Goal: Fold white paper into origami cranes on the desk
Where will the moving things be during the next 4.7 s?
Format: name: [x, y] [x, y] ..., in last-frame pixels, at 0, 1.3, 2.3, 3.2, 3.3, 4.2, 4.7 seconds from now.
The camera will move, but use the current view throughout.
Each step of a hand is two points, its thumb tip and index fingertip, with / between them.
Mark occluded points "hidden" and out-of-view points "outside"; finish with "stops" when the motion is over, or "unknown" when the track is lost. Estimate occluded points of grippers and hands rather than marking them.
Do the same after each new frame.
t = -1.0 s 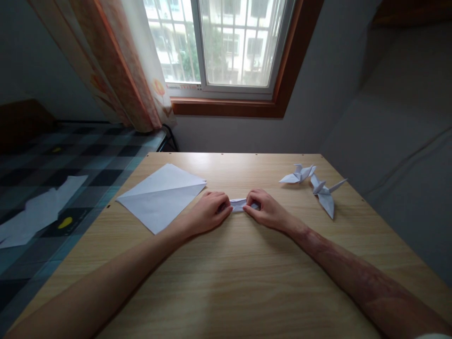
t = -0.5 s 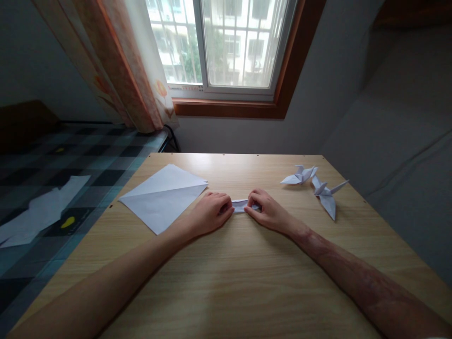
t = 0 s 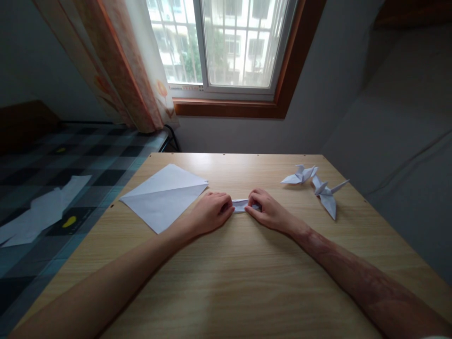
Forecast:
left hand: [232, 208]/[227, 213] [229, 210]/[242, 201] [228, 214]/[241, 213] [230, 215]/[242, 212] [230, 215]/[242, 212] [230, 214]/[240, 213] [232, 223]/[238, 215]
right hand: [247, 208]/[251, 209] [251, 208]/[247, 202] [249, 209]/[238, 211] [246, 209]/[243, 209] [246, 208]/[242, 208] [247, 209]/[243, 211] [248, 212]/[244, 212]

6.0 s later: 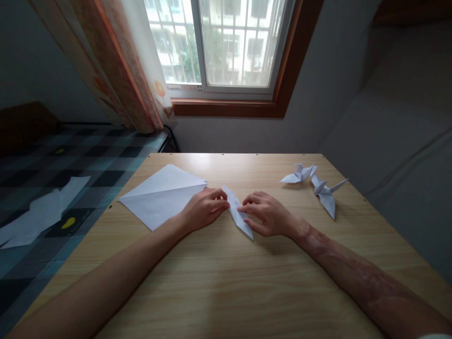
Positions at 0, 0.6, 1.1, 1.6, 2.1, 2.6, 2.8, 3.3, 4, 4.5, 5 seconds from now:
left hand: [227, 206]/[230, 208] [233, 208]/[234, 210] [233, 208]/[234, 210] [233, 208]/[238, 210] [230, 211]/[239, 211] [235, 213]/[236, 215] [235, 212]/[237, 213] stops
right hand: [246, 221]/[238, 214] [247, 217]/[238, 215] [246, 212]/[242, 212] [245, 212]/[244, 213] [243, 214]/[238, 213] [248, 211]/[242, 213] [248, 210]/[243, 211] [245, 211]/[245, 212] [244, 210]/[241, 211] [243, 209]/[244, 211] [244, 210]/[247, 213]

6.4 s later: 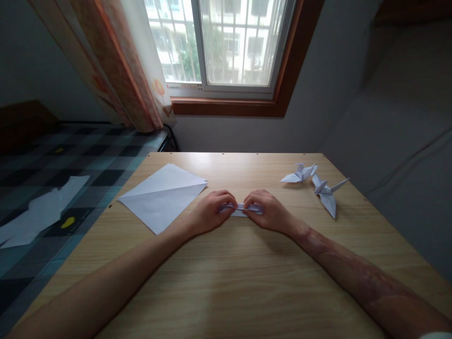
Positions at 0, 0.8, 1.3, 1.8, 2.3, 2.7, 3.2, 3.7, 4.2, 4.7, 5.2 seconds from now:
partly folded white origami paper: [239, 210] [236, 196] [238, 203] [240, 202] [242, 203] [242, 209] [242, 211] [242, 210] [242, 209] [242, 214] [244, 215]
left hand: [234, 208]/[237, 210] [237, 199]/[230, 198] [245, 207]/[243, 201] [243, 207]/[246, 201] [246, 202]/[250, 197] [246, 205]/[249, 209] [244, 202]/[245, 214] [244, 202]/[246, 215] [246, 205]/[244, 218] [244, 201]/[245, 213] [246, 204]/[244, 216]
right hand: [245, 210]/[246, 211] [246, 201]/[250, 200] [239, 206]/[242, 205] [243, 201]/[244, 206] [246, 201]/[250, 193] [242, 204]/[243, 206] [243, 203]/[244, 207] [243, 203]/[242, 207] [244, 202]/[250, 210] stops

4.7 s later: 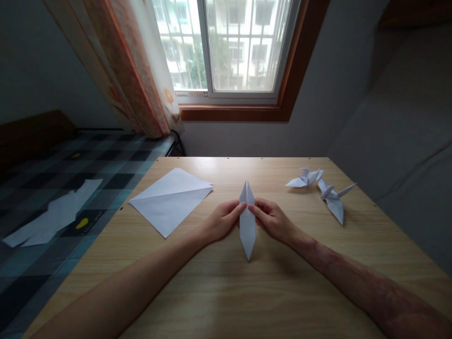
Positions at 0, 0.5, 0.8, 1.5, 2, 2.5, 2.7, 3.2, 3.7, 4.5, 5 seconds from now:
partly folded white origami paper: [247, 218] [249, 219] [244, 210] [240, 211] [244, 209] [245, 211] [245, 210] [249, 211] [249, 211] [245, 211] [245, 210]
left hand: [249, 205]/[250, 217] [251, 208]/[249, 220] [245, 201]/[241, 213] [243, 200]/[243, 209] [245, 202]/[243, 211] [245, 200]/[241, 205] [245, 201]/[245, 194] [251, 213]/[249, 209] [252, 212]/[248, 213] [247, 207]/[246, 201] [242, 204]/[243, 200]
right hand: [249, 206]/[254, 218] [250, 204]/[253, 217] [251, 205]/[256, 208] [244, 222]/[237, 213] [245, 221]/[237, 216] [249, 212]/[245, 213] [250, 211]/[247, 213] [254, 202]/[254, 208] [253, 203]/[253, 207] [257, 210]/[250, 212] [252, 212]/[246, 208]

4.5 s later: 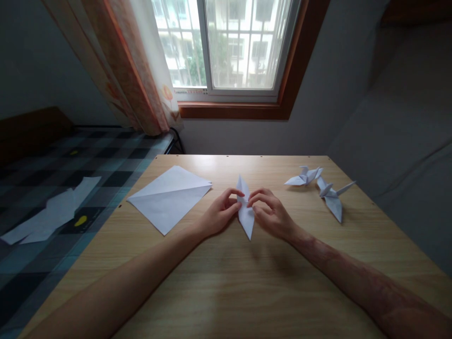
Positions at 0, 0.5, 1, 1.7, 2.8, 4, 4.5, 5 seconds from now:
partly folded white origami paper: [244, 208] [244, 207] [246, 209] [249, 214] [246, 210] [247, 220] stops
left hand: [246, 205]/[245, 199] [241, 201]/[242, 198] [238, 202]/[244, 205] [247, 207]/[248, 208] [247, 205]/[241, 209] [251, 213]/[250, 214] [253, 215]/[240, 221] [256, 221]/[248, 226]
right hand: [256, 207]/[249, 209] [251, 210]/[244, 205] [246, 210]/[244, 208] [247, 204]/[250, 209] [248, 203]/[251, 205] [248, 204]/[254, 207] [251, 199]/[254, 206] [252, 198]/[256, 204]

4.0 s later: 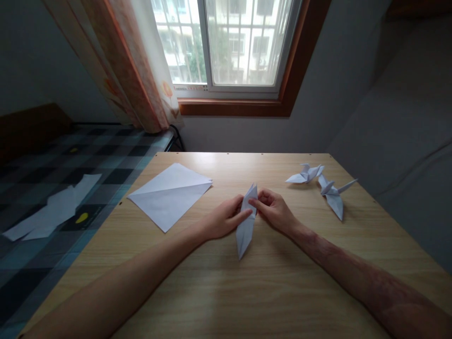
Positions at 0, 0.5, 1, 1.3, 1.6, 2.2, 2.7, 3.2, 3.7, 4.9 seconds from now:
partly folded white origami paper: [247, 218] [246, 219] [246, 216] [246, 215] [246, 214] [247, 213] [247, 206] [250, 196] [247, 200] [249, 210]
left hand: [252, 211]/[250, 211] [253, 213]/[241, 218] [256, 218]/[248, 223] [257, 222]/[254, 223] [258, 221]/[254, 225] [253, 206]/[254, 223] [251, 205]/[250, 214] [245, 194]/[247, 205] [249, 202]/[247, 212] [248, 203]/[249, 211]
right hand: [249, 202]/[255, 205] [252, 197]/[254, 203] [253, 195]/[256, 202] [254, 194]/[258, 201] [254, 195]/[257, 200] [256, 192]/[259, 198] [254, 195]/[256, 196] [255, 200]/[256, 203] [253, 202]/[257, 192] [250, 204]/[243, 202]

